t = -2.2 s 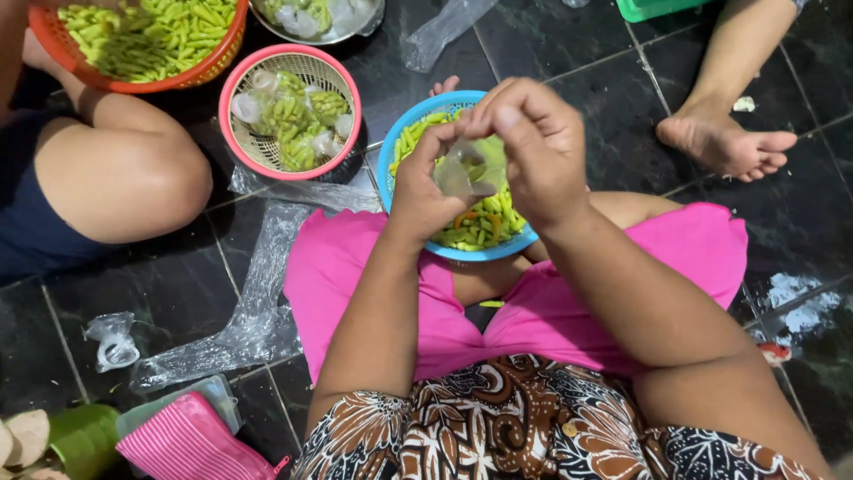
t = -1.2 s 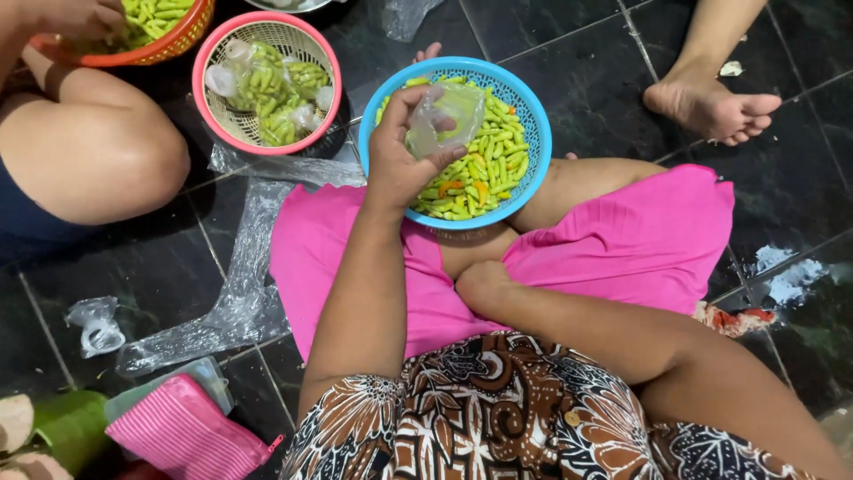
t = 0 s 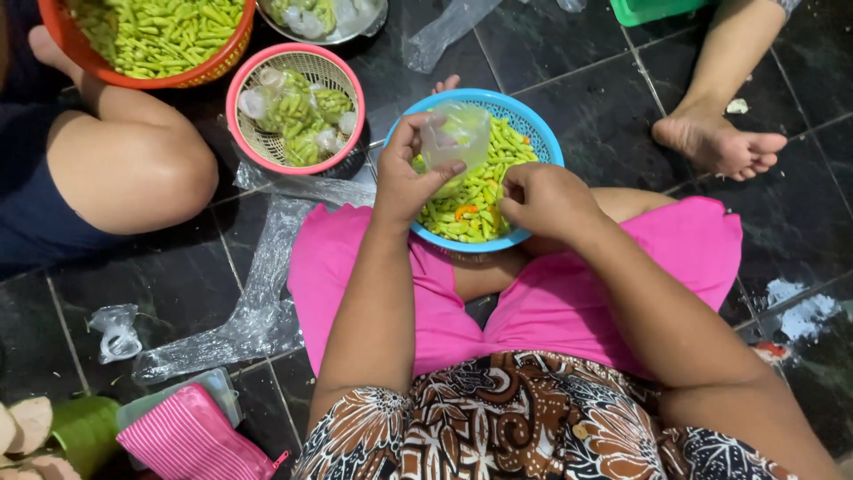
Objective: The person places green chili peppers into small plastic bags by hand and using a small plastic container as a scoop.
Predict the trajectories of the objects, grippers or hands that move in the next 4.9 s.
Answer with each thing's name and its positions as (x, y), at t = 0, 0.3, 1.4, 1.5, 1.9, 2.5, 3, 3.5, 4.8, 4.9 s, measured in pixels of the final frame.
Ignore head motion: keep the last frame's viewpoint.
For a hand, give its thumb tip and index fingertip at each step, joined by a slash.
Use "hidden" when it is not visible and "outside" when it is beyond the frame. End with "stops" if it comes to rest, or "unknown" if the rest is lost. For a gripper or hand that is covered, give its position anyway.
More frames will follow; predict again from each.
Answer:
small clear plastic bag of chilies: (454, 140) (463, 141) (526, 234) (543, 254) (532, 239) (599, 317) (445, 200) (493, 232) (283, 103) (290, 130)
left hand: (464, 172)/(443, 127) (470, 179)/(452, 133) (527, 268)/(530, 251) (532, 285)/(526, 280) (520, 301)/(520, 302) (586, 363)/(583, 352) (430, 177)/(430, 174) (480, 220)/(491, 201) (297, 132)/(283, 117) (310, 158)/(285, 134)
right hand: (512, 203)/(517, 198) (541, 141)/(541, 130) (529, 236)/(530, 220) (554, 237)/(550, 231) (607, 230)/(595, 166) (673, 249)/(612, 272) (508, 260)/(512, 254) (505, 258)/(521, 226) (560, 89)/(557, 91) (532, 89)/(531, 87)

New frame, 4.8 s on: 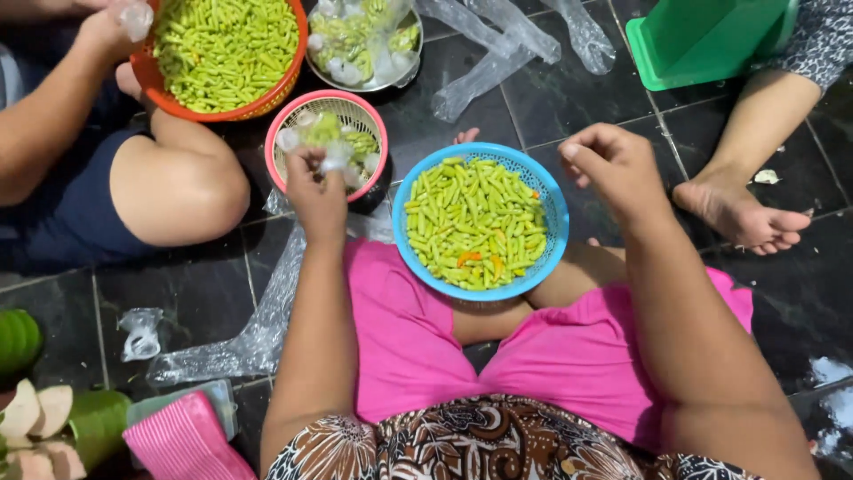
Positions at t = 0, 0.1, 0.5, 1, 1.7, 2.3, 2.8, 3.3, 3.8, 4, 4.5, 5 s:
small clear plastic bag of chilies: (324, 141) (329, 162) (318, 171) stops
blue plastic basket of chilies: (480, 221) (480, 221) (480, 221) (464, 218) (464, 215) (457, 198) (462, 215) (466, 225) (475, 222) (472, 215) (463, 222) (474, 212)
bunch of empty clear plastic bags: (507, 51) (507, 51) (507, 51) (485, 46) (488, 43) (528, 22) (534, 72) (551, 93) (541, 100) (565, 53) (339, 245) (200, 287)
left hand: (332, 167)/(322, 153) (343, 188)/(324, 166) (388, 173)/(386, 150) (415, 189)/(420, 157) (414, 187)/(418, 157) (408, 185)/(422, 157) (412, 184)/(412, 156) (413, 193)/(411, 165) (421, 188)/(418, 159) (417, 183)/(409, 153) (392, 303)/(397, 306) (266, 338)/(241, 319)
right hand: (570, 149)/(568, 151) (549, 145)/(550, 143) (524, 89)/(536, 51) (487, 101)/(489, 39) (504, 52)/(513, 33) (533, 60)/(545, 48) (549, 108)/(554, 107) (562, 132)/(568, 108) (551, 146)/(552, 128) (577, 100)/(581, 78) (401, 353)/(400, 322) (530, 186)/(552, 150)

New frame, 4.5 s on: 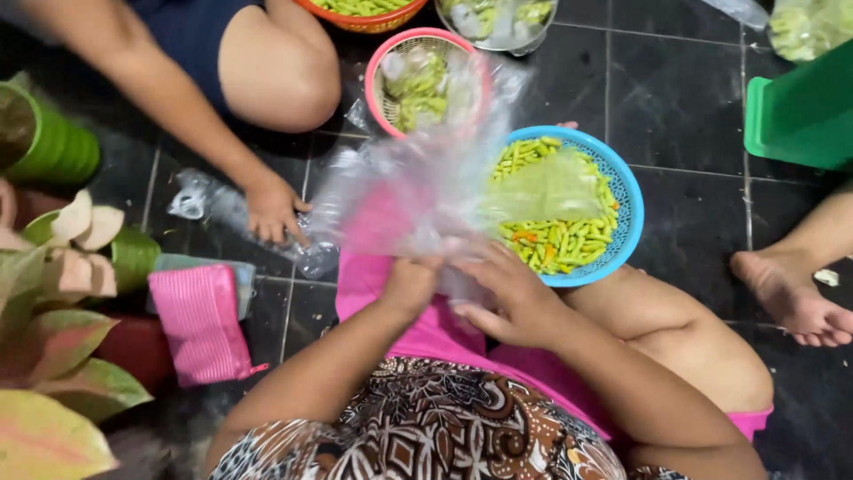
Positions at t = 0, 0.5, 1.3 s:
blue plastic basket of chilies: (560, 207) (542, 213) (530, 218)
bunch of empty clear plastic bags: (420, 193) (275, 188) (310, 212)
left hand: (435, 268)/(437, 273) (312, 256)/(296, 231) (285, 239)/(284, 220)
right hand: (456, 304)/(465, 276) (606, 207)/(637, 182) (609, 218)/(629, 191)

